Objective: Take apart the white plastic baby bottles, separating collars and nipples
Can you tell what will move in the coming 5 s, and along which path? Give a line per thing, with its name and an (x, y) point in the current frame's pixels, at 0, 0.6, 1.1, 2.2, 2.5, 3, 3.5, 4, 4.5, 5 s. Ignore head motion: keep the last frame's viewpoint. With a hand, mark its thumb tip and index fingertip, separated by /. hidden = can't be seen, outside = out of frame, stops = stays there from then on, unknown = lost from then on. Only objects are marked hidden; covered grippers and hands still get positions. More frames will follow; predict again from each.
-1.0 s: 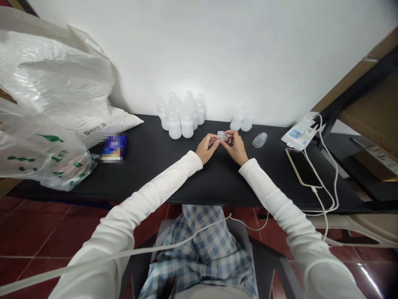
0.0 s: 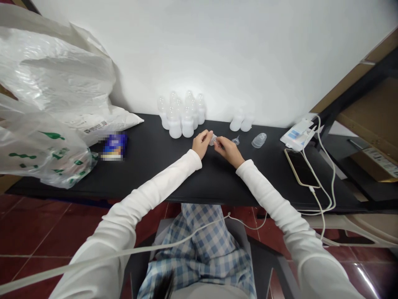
translucent collar ring: (213, 140) (208, 141) (198, 138) stops
clear silicone nipple: (215, 141) (224, 137) (230, 134) (229, 138) stops
white plastic baby bottle: (175, 128) (175, 128) (175, 128) (174, 124) (174, 119) (204, 136) (202, 137) (198, 136) (192, 131) (197, 132)
clear domed bottle cap: (173, 113) (173, 113) (173, 113) (172, 109) (165, 103) (224, 137) (220, 139) (219, 137) (270, 128) (267, 132)
translucent collar ring: (174, 119) (174, 119) (174, 119) (173, 114) (168, 110) (219, 137) (216, 138) (212, 137) (206, 128) (211, 132)
left hand: (214, 130)/(206, 141) (212, 128)/(202, 140) (198, 130)/(195, 140) (181, 130)/(168, 124) (182, 123)/(168, 114) (205, 140)/(208, 129) (197, 131)/(199, 131) (184, 124)/(191, 132) (178, 122)/(186, 127) (183, 124)/(191, 128)
right hand: (214, 144)/(215, 147) (213, 144)/(209, 149) (233, 135)/(230, 131) (231, 136)/(228, 134) (229, 135)/(226, 133) (231, 134)/(227, 138) (223, 138)/(223, 140) (224, 143)/(218, 141) (263, 125)/(271, 122) (252, 126)/(254, 121)

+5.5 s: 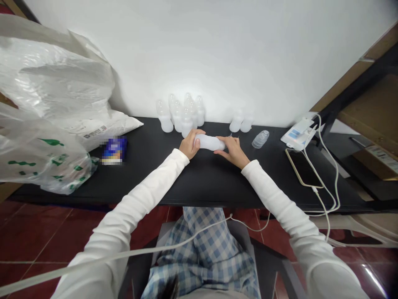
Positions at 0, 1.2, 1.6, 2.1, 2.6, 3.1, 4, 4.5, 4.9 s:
white plastic baby bottle: (206, 142) (206, 141) (204, 140) (200, 135) (223, 124) (226, 121) stops
translucent collar ring: (221, 145) (222, 143) (219, 144) (234, 135) (258, 128) (259, 128) (218, 143) (195, 142) (190, 144)
clear silicone nipple: hidden (228, 144) (224, 144) (239, 139) (259, 129) (261, 127) (221, 143) (227, 142) (227, 145)
left hand: (199, 139)/(204, 133) (194, 132)/(200, 134) unknown
right hand: (213, 152)/(215, 138) (222, 144)/(221, 139) (216, 150)/(218, 136) (228, 138)/(234, 131) (254, 127)/(256, 122) (259, 130)/(261, 119) (220, 145)/(218, 134) (227, 144)/(226, 141) (227, 144)/(226, 138)

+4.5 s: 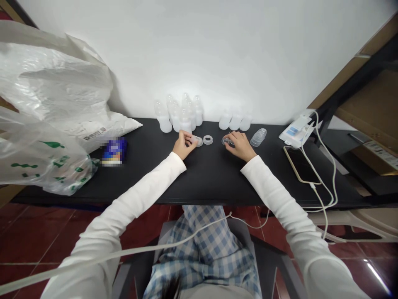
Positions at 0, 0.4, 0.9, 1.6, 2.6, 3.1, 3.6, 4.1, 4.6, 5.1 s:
translucent collar ring: (193, 141) (188, 143) (185, 144) stops
white plastic baby bottle: (185, 127) (185, 127) (185, 127) (203, 135) (199, 142) (196, 133) (217, 122) (227, 125) stops
clear domed bottle cap: (184, 115) (184, 115) (185, 112) (224, 140) (221, 143) (242, 133) (262, 125) (261, 125) (239, 134) (228, 138)
translucent collar ring: (185, 120) (185, 120) (185, 118) (219, 139) (213, 142) (234, 129) (255, 121) (255, 122) (232, 133) (221, 137)
left hand: (198, 141)/(190, 137) (191, 147)/(186, 142) (190, 130)/(180, 124) (204, 141)/(208, 132) (199, 143)/(201, 136) (193, 130)/(194, 128) (221, 124)/(214, 119) (227, 130)/(223, 121) (231, 133)/(227, 136) (220, 135)/(213, 141)
right hand: (226, 143)/(224, 140) (226, 143)/(225, 137) (228, 138)/(225, 136) (225, 134)/(225, 140) (216, 148)/(218, 135) (238, 134)/(236, 132) (255, 126)/(264, 118) (253, 125)/(263, 118) (230, 133)/(236, 131) (218, 142)/(225, 140)

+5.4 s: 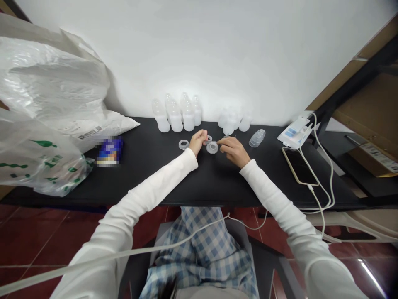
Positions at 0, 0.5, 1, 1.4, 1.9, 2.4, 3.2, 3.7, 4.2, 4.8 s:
clear domed bottle cap: (213, 147) (217, 138) (218, 142) (230, 134) (228, 138) (221, 140) stops
translucent collar ring: (212, 148) (215, 141) (215, 144) (224, 134) (222, 139) (215, 138) stops
left hand: (211, 130)/(206, 141) (206, 132)/(207, 142) (205, 139)/(209, 131) (210, 142)/(210, 142) (221, 143)/(217, 144) (213, 137)/(207, 141) (217, 137)/(211, 141) (216, 134)/(208, 142) (213, 129)/(205, 140) (215, 134)/(209, 141)
right hand: (222, 147)/(217, 153) (224, 144)/(218, 148) (214, 142)/(218, 137) (229, 133)/(227, 128) (227, 133)/(229, 138) (216, 142)/(219, 139) (216, 148)/(217, 138) (215, 146)/(215, 133) (221, 144)/(210, 141) (217, 140)/(218, 138)

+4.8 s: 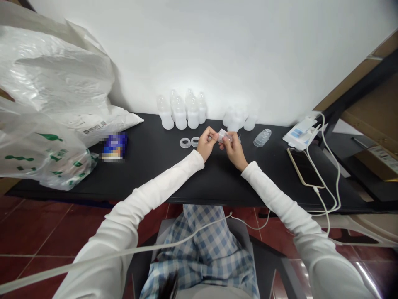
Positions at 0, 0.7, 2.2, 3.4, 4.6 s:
clear domed bottle cap: (228, 139) (220, 143) (268, 132) stops
translucent collar ring: (222, 135) (214, 140) (215, 135) (213, 144) (207, 141)
left hand: (222, 132)/(215, 139) (218, 128)/(208, 138) (214, 126)/(209, 134) (215, 129)/(214, 141) (205, 145)/(211, 139)
right hand: (223, 138)/(223, 136) (217, 150)/(216, 154) (219, 148)/(221, 136) (221, 148)/(218, 148) (247, 132)/(245, 130)

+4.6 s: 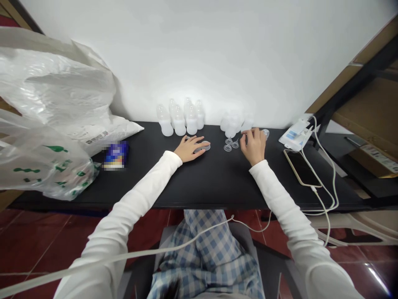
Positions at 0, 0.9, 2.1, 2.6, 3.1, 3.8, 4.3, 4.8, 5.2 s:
white plastic baby bottle: (166, 127) (165, 124) (205, 144) (192, 136) (212, 132) (224, 127) (228, 130) stops
clear domed bottle cap: (162, 111) (162, 111) (227, 145) (241, 142) (259, 133) (260, 136) (245, 139) (231, 143) (225, 145)
translucent collar with nipple: (164, 117) (163, 116) (220, 145) (234, 139) (252, 130) (253, 135) (237, 140) (224, 143) (218, 143)
left hand: (205, 150)/(209, 144) (171, 129)/(158, 120) (198, 132)/(201, 140) (183, 122)/(188, 133) (210, 140)/(205, 132) (225, 136)/(222, 128) (233, 145)/(231, 144) (223, 138)/(216, 146) (216, 138)/(211, 143)
right hand: (244, 136)/(242, 134) (243, 137)/(241, 135) (220, 151)/(222, 143) (235, 143)/(233, 145) (253, 133)/(257, 126) (260, 133)/(257, 128) (239, 137)/(241, 133) (224, 140)/(232, 144) (218, 149)/(220, 145)

